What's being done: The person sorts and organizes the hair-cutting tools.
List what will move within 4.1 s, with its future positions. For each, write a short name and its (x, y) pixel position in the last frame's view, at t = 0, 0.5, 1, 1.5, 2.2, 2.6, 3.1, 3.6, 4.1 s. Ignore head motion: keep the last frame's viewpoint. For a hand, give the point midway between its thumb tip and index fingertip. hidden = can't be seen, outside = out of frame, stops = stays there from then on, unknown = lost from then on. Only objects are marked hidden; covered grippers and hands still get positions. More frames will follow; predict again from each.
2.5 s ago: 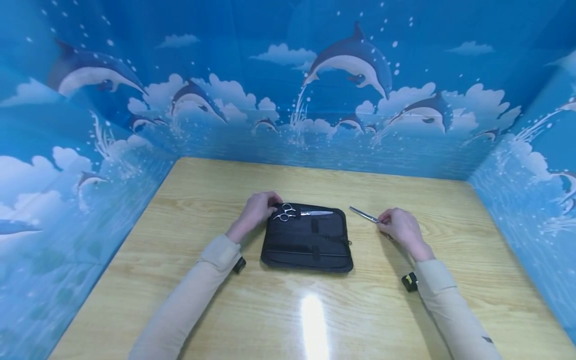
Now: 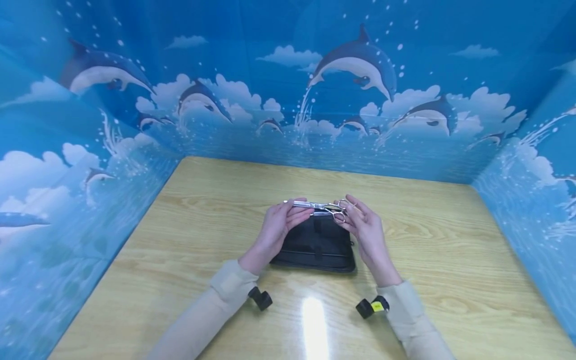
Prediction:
silver thinning scissors: (321, 207) (324, 208) (350, 218) (357, 227) (347, 228) (337, 227) (337, 228) (334, 227) (325, 226)
left hand: (299, 200) (301, 204) (273, 208) (273, 220) stops
right hand: (346, 202) (346, 206) (374, 213) (379, 222) (364, 224) (357, 223) (359, 229) (356, 233) (348, 229)

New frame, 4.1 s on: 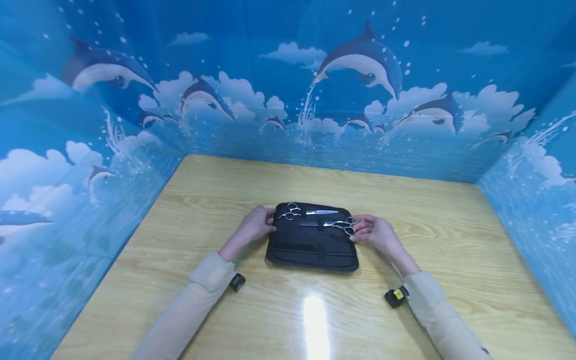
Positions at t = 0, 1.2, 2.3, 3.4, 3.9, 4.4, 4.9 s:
black zippered tool case: (312, 238) (312, 238) (312, 238) (312, 238) (312, 236) (313, 226) (313, 226)
silver thinning scissors: (328, 225) (317, 226) (313, 225) (314, 223) (314, 223) (317, 213) (317, 214)
left hand: (275, 220) (275, 220) (275, 220) (276, 202) (276, 202) (279, 190) (280, 188)
right hand: (351, 229) (340, 229) (333, 229) (356, 216) (351, 218) (352, 206) (349, 201)

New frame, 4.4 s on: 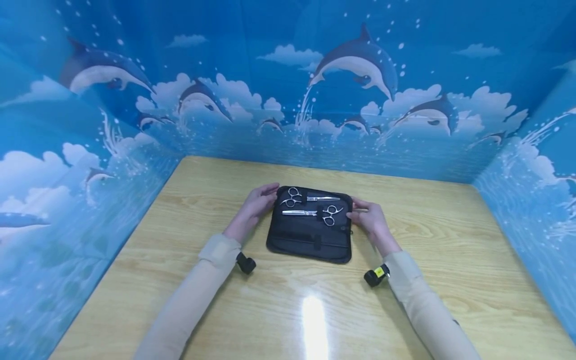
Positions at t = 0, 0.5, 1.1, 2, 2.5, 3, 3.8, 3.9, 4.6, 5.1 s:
black zippered tool case: (311, 226) (310, 226) (310, 229) (309, 237) (309, 238) stops
left hand: (277, 190) (278, 189) (282, 194) (275, 227) (273, 240) (273, 243) (297, 234) stops
right hand: (349, 206) (346, 201) (347, 205) (344, 238) (340, 256) (338, 258) (353, 228) (353, 229) (356, 236) (362, 240)

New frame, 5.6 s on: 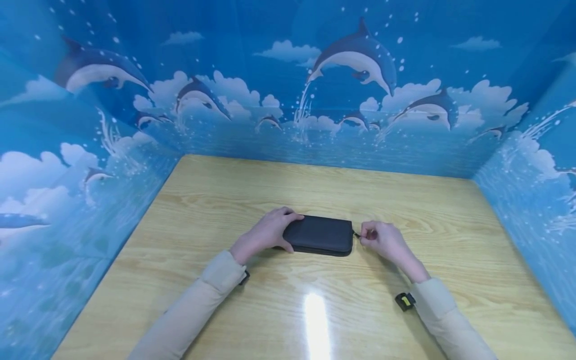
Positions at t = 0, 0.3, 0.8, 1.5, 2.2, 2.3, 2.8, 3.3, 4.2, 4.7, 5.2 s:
right hand: (362, 242) (364, 249) (361, 255) (353, 249) (354, 250) (353, 251) (345, 256) (336, 256) (320, 253) (313, 252) (306, 251)

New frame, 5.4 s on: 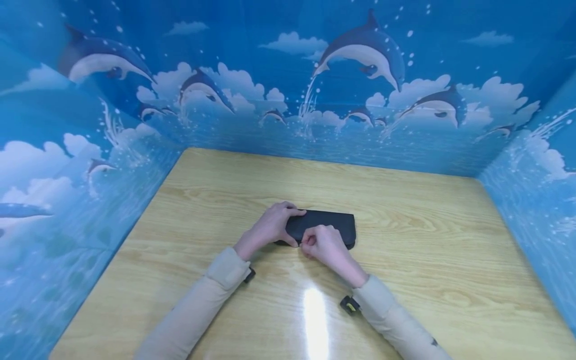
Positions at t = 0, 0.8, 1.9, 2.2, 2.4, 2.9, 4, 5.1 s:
right hand: (303, 247) (302, 245) (331, 229) (330, 229) unknown

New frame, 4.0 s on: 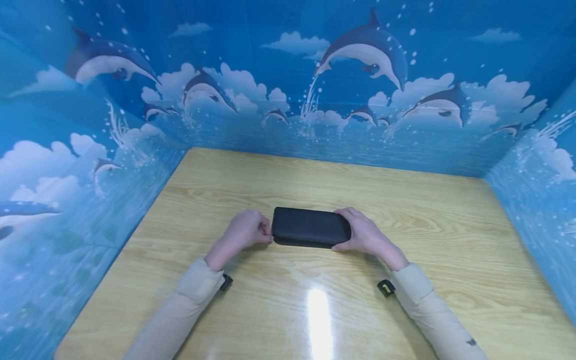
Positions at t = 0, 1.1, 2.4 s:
left hand: (268, 239) (264, 228) (267, 210)

